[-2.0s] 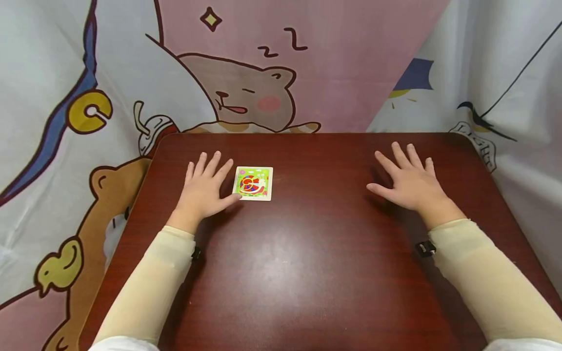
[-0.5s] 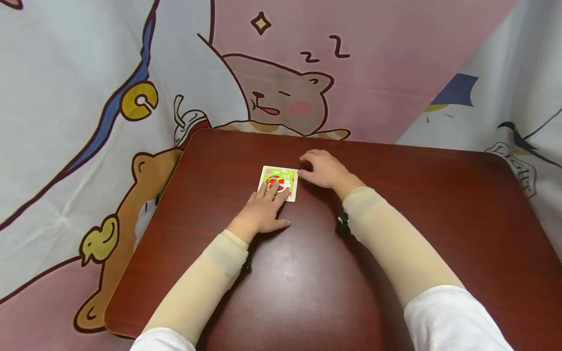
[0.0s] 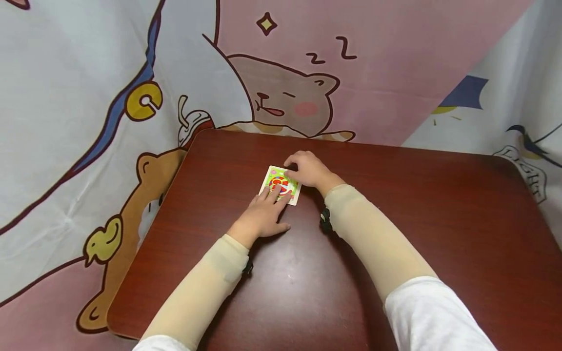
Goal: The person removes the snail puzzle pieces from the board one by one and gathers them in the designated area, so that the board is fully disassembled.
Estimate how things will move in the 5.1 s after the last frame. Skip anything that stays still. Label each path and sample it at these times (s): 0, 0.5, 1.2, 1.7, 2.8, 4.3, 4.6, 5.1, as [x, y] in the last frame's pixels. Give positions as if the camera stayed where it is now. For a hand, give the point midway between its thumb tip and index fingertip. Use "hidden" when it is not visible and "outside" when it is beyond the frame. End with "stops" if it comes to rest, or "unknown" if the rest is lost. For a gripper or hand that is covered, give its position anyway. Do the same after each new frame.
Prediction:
right hand: [291, 169] [284, 170] [278, 172] stops

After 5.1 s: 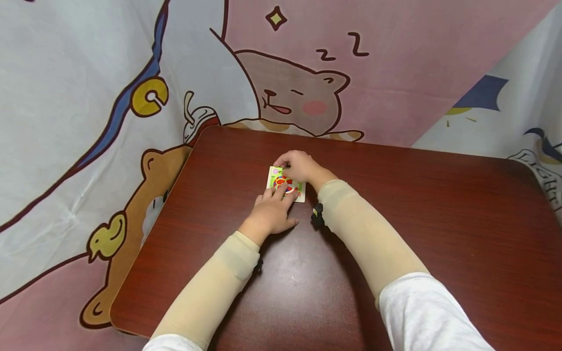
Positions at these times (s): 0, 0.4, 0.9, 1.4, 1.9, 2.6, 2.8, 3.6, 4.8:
green corner puzzle piece with pink flower: [276, 172] [276, 171] [276, 172] [286, 167] [338, 171] [357, 179] stops
right hand: [285, 170] [283, 171] [281, 172] [293, 167] [344, 170] [367, 178] [369, 178] [371, 178] [360, 170]

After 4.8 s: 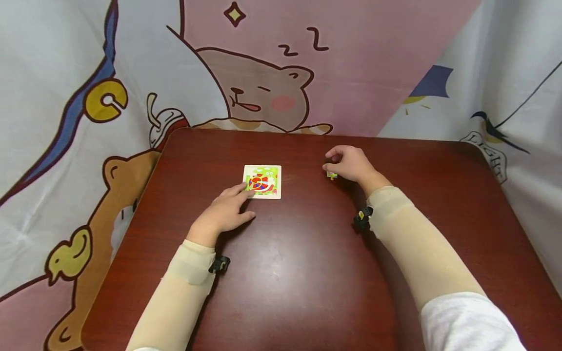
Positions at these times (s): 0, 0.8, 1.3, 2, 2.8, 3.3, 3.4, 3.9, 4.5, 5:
right hand: [331, 163] [266, 173] stops

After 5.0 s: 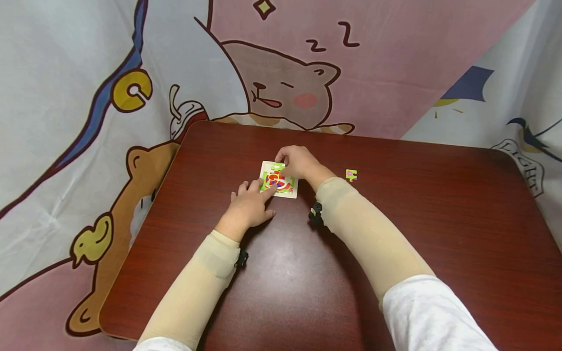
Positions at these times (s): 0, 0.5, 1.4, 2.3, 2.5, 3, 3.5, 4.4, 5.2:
green edge puzzle piece with two tabs: [279, 167] [278, 167] [340, 162] [369, 175] stops
right hand: [285, 169] [285, 167] [348, 160] [376, 173] [377, 174] [377, 177] [376, 168] [295, 173] [295, 172]

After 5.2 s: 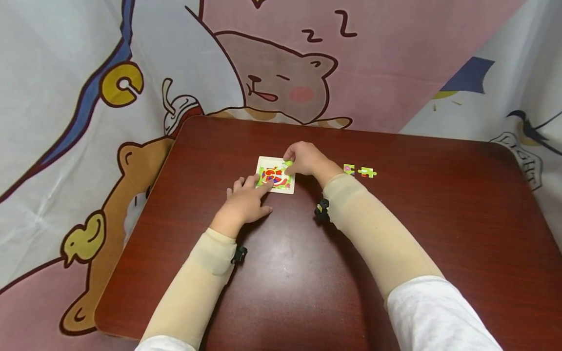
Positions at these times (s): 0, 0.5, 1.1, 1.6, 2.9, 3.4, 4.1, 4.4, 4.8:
lime green corner puzzle piece: [288, 165] [288, 163] [286, 162] [286, 163] [387, 173] stops
right hand: [292, 168] [293, 166] [290, 167] [290, 164] [393, 172] [395, 172] [381, 154] [352, 151] [294, 160]

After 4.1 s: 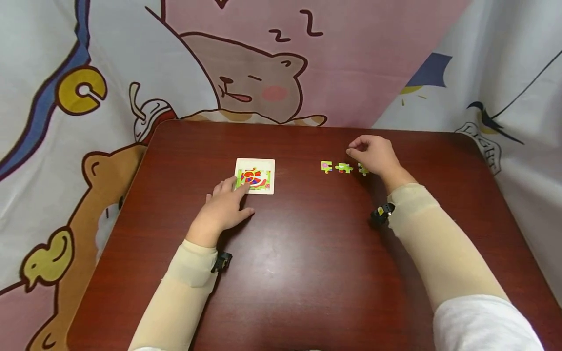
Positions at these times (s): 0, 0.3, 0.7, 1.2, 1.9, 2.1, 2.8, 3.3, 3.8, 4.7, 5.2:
right hand: [355, 150] [328, 148] [271, 160] [250, 174] [251, 175] [251, 174] [252, 170] [249, 172] [248, 169] stops

